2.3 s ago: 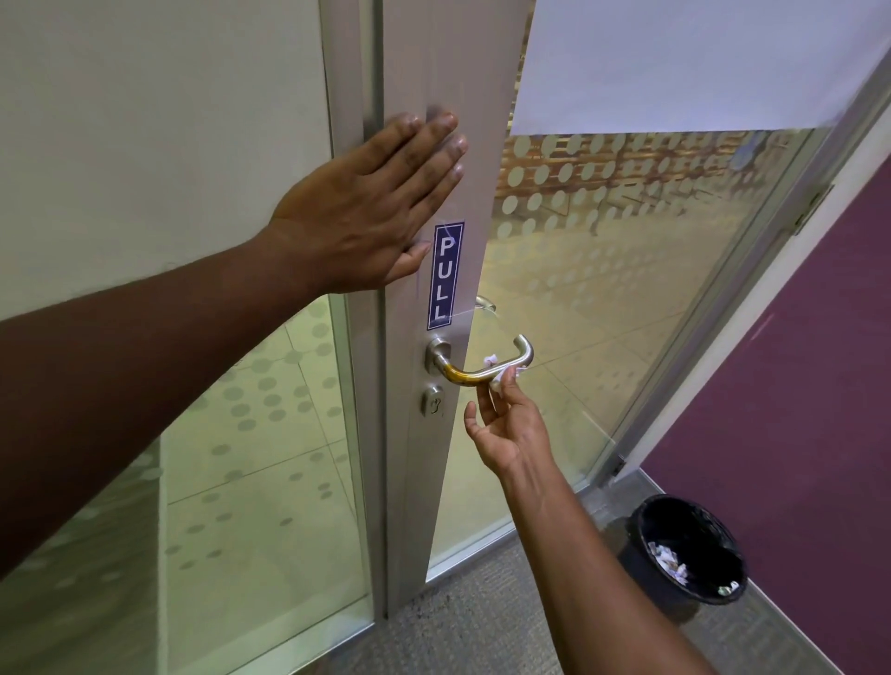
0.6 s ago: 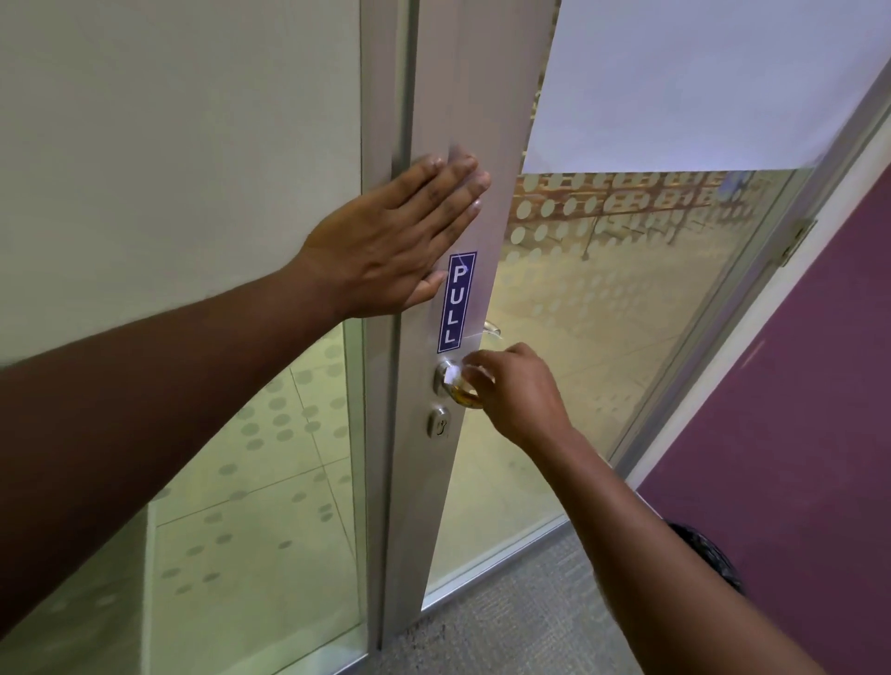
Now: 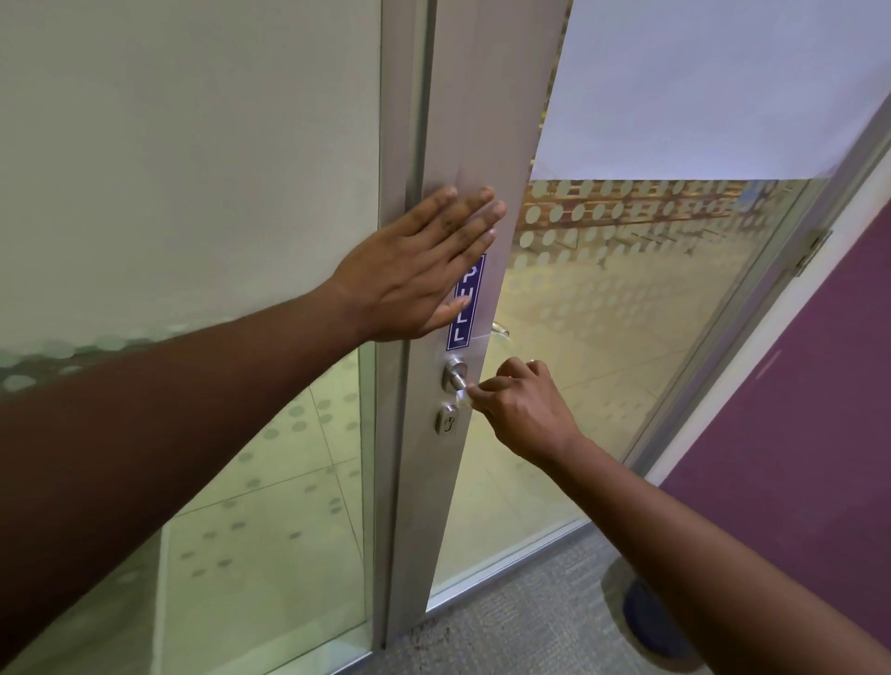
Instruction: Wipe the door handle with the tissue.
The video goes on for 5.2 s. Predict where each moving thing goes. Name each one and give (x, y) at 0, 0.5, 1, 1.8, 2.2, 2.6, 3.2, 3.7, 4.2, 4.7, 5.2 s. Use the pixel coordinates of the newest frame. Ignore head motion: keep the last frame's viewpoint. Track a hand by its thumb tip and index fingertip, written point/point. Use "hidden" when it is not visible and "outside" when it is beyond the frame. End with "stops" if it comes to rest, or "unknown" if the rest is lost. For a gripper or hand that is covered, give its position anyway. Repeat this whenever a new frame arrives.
small white tissue: (464, 397) (459, 388) (471, 395) (502, 402) (486, 404) (498, 388) (488, 415) (517, 385) (440, 414) (455, 374) (486, 402)
left hand: (478, 294)/(501, 211) (470, 321)/(493, 245) (461, 325)/(491, 254) stops
right hand: (476, 404)/(470, 396) (477, 398)/(474, 399) (492, 408)/(480, 382) (507, 395)/(497, 391) (492, 403)/(482, 388) (497, 391)/(500, 376) (487, 406)/(481, 405) (523, 388)/(524, 383) (451, 417)/(449, 409) (467, 397)/(459, 381) (503, 404)/(478, 380)

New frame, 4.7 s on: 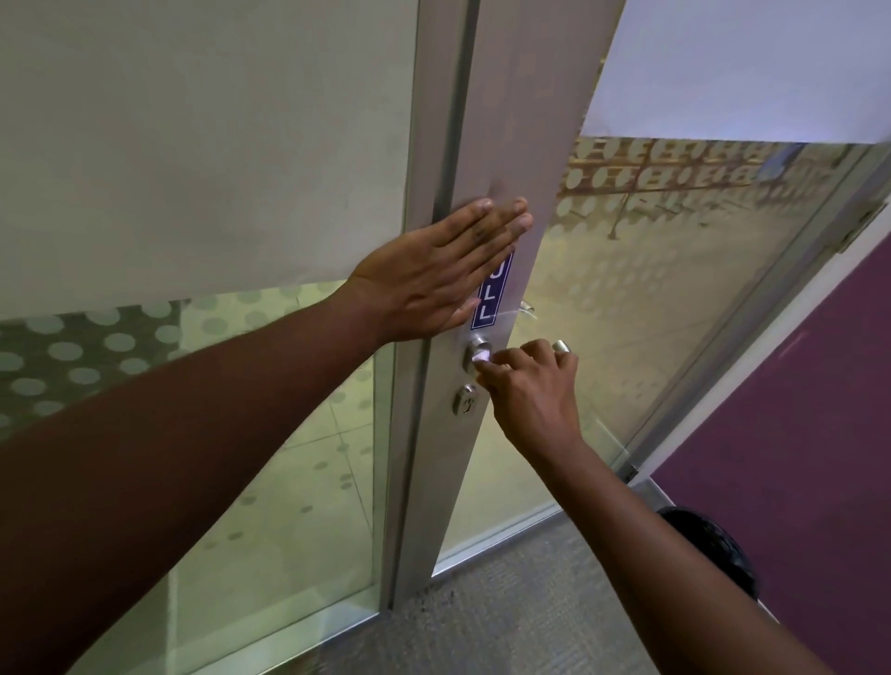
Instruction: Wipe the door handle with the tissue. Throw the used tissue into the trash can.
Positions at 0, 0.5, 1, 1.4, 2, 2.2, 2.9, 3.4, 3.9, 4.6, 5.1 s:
small white tissue: (480, 356) (514, 387) (508, 385) (551, 378) (574, 355) (556, 369) (500, 378) (543, 389) (572, 386) (631, 430) (718, 475)
left hand: (492, 296)/(526, 223) (491, 298)/(525, 221) (493, 298)/(526, 223) (490, 295)/(524, 219) (495, 295)/(526, 220) (496, 294)/(525, 219) (493, 296)/(526, 224) (502, 292)/(528, 216) (528, 352)/(520, 284) (586, 488)/(560, 414) (655, 509)/(647, 431)
right hand: (492, 381)/(485, 364) (532, 389)/(505, 363) (513, 393)/(505, 369) (554, 373)/(542, 369) (574, 349)/(556, 347) (563, 372)/(547, 363) (482, 395)/(490, 365) (543, 402)/(535, 394) (570, 396)/(563, 389) (639, 442)/(624, 435) (724, 475)/(718, 487)

